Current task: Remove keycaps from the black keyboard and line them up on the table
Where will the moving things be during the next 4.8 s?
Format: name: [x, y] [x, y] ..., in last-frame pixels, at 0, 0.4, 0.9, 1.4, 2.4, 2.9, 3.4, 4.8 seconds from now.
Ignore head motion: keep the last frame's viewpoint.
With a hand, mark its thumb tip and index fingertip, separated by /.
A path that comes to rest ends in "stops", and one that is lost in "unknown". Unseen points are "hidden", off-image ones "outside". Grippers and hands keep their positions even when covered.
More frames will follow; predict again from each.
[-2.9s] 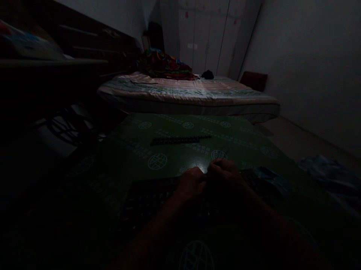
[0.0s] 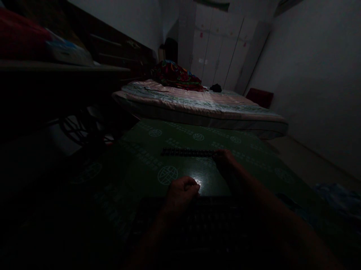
thin metal prying tool: hidden hidden hidden [256, 185] [246, 185] hidden hidden [258, 190]
left hand: [200, 187]/[198, 189] [200, 187]/[199, 189] [205, 188]/[203, 189] [220, 201]/[220, 202] [227, 211]/[229, 209] [229, 212]/[230, 209] [228, 211]/[231, 210] [231, 203]/[232, 202]
right hand: [215, 157]/[212, 156] [215, 157]/[213, 155] [236, 151]/[229, 159] [244, 187]/[241, 189] [242, 196]/[235, 191] [237, 198]/[237, 203] [229, 205]/[234, 208] [238, 192]/[240, 197]

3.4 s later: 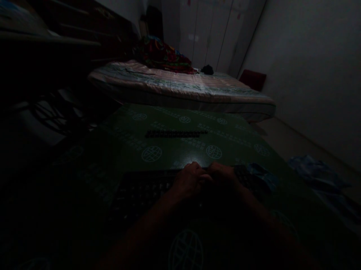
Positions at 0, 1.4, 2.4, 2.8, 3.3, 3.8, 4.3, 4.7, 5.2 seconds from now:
black keycap: hidden [206, 167] [197, 162] [204, 137] [203, 136] [203, 136] [203, 137] [205, 135] [205, 135]
thin metal prying tool: hidden [228, 161] hidden hidden hidden hidden hidden [233, 136] [248, 161]
left hand: [204, 180]/[207, 180] [205, 174]/[207, 173] [194, 166]/[195, 162] [189, 165]/[190, 163] [191, 170]/[191, 169] [190, 170]/[191, 169] [190, 170]/[191, 169] [194, 169]/[194, 167] [209, 171]/[208, 171]
right hand: [203, 175]/[209, 178] [210, 163]/[213, 168] [200, 165]/[197, 162] [205, 139]/[205, 137] [205, 138]/[203, 137] [205, 138]/[203, 135] [204, 138]/[202, 135] [227, 136]/[223, 143] [228, 166]/[226, 165]

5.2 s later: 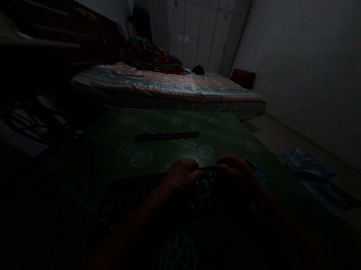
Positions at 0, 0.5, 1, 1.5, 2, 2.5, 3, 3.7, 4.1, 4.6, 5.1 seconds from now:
black keycap: hidden hidden hidden hidden hidden hidden hidden hidden [214, 168] [221, 158] [204, 164]
thin metal prying tool: [237, 160] hidden hidden hidden hidden [214, 167] [222, 161] [219, 165] [220, 164] hidden hidden
left hand: [200, 173]/[199, 173] [205, 175]/[206, 175] [206, 180]/[210, 176] [207, 180]/[210, 177] [208, 179]/[209, 177] [209, 178]/[208, 177] [209, 177]/[208, 176] [209, 175]/[208, 176] [209, 175]/[208, 177] [206, 163]/[205, 163] [204, 169]/[202, 165]
right hand: [218, 167]/[217, 166] [216, 171]/[216, 172] [210, 170]/[213, 173] [212, 168]/[216, 171] [211, 168]/[214, 171] [213, 165]/[216, 170] [213, 163]/[217, 167] [215, 163]/[218, 166] [220, 158]/[223, 161] [224, 158]/[223, 162] [209, 172]/[203, 172]

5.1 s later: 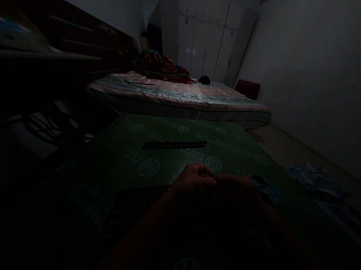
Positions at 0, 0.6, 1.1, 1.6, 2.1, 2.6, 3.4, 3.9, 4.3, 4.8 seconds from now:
black keycap: [216, 178] [211, 149] [208, 146] stops
left hand: [217, 184]/[214, 179] [203, 167]/[200, 166] [205, 186]/[204, 182] [204, 188]/[203, 185] [204, 188]/[203, 186] [208, 187]/[206, 184] [220, 188]/[221, 186] [222, 193]/[226, 189] [222, 193]/[225, 189] [224, 189]/[224, 188]
right hand: [221, 187]/[214, 186] [212, 152]/[211, 152] [209, 148]/[207, 148] [209, 148]/[207, 147] [208, 148]/[207, 145] [230, 142]/[225, 150] [234, 179]/[234, 178] [232, 184]/[229, 184] [230, 182]/[229, 182] [228, 179]/[228, 181]

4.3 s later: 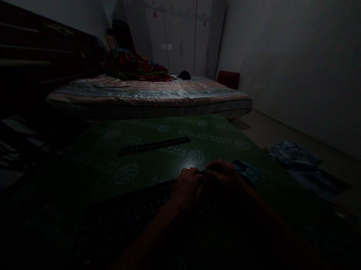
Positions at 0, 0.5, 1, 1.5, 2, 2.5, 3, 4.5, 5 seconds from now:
black keycap: hidden hidden hidden hidden [208, 172] [211, 162] [203, 168] [192, 140] [192, 139]
left hand: [202, 186]/[205, 181] [204, 181]/[205, 180] [205, 181]/[204, 179] [205, 179]/[205, 178] [202, 177]/[205, 177] [203, 169]/[198, 168] [204, 171]/[200, 172] [196, 188]/[195, 185] [197, 186]/[196, 184]
right hand: [207, 174]/[207, 174] [207, 171]/[207, 172] [209, 169]/[210, 172] [210, 167]/[212, 168] [212, 165]/[212, 166] [214, 164]/[210, 165] [206, 171]/[203, 167] [193, 143]/[191, 141] [205, 129]/[203, 136]

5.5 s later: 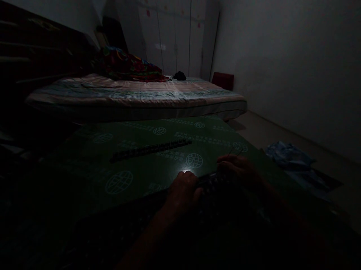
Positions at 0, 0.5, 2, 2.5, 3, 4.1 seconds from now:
black keycap: hidden hidden hidden hidden [215, 177] [208, 171]
thin metal prying tool: hidden hidden [211, 167] [213, 167] [223, 171] hidden
left hand: [200, 189]/[197, 189] [202, 189]/[201, 189] [207, 184]/[209, 183] [209, 185]/[211, 184] unknown
right hand: [221, 163]/[217, 164] [214, 178]/[212, 179] [207, 174]/[208, 177] [209, 174]/[210, 178] [224, 158]/[222, 165] [213, 178]/[208, 173]

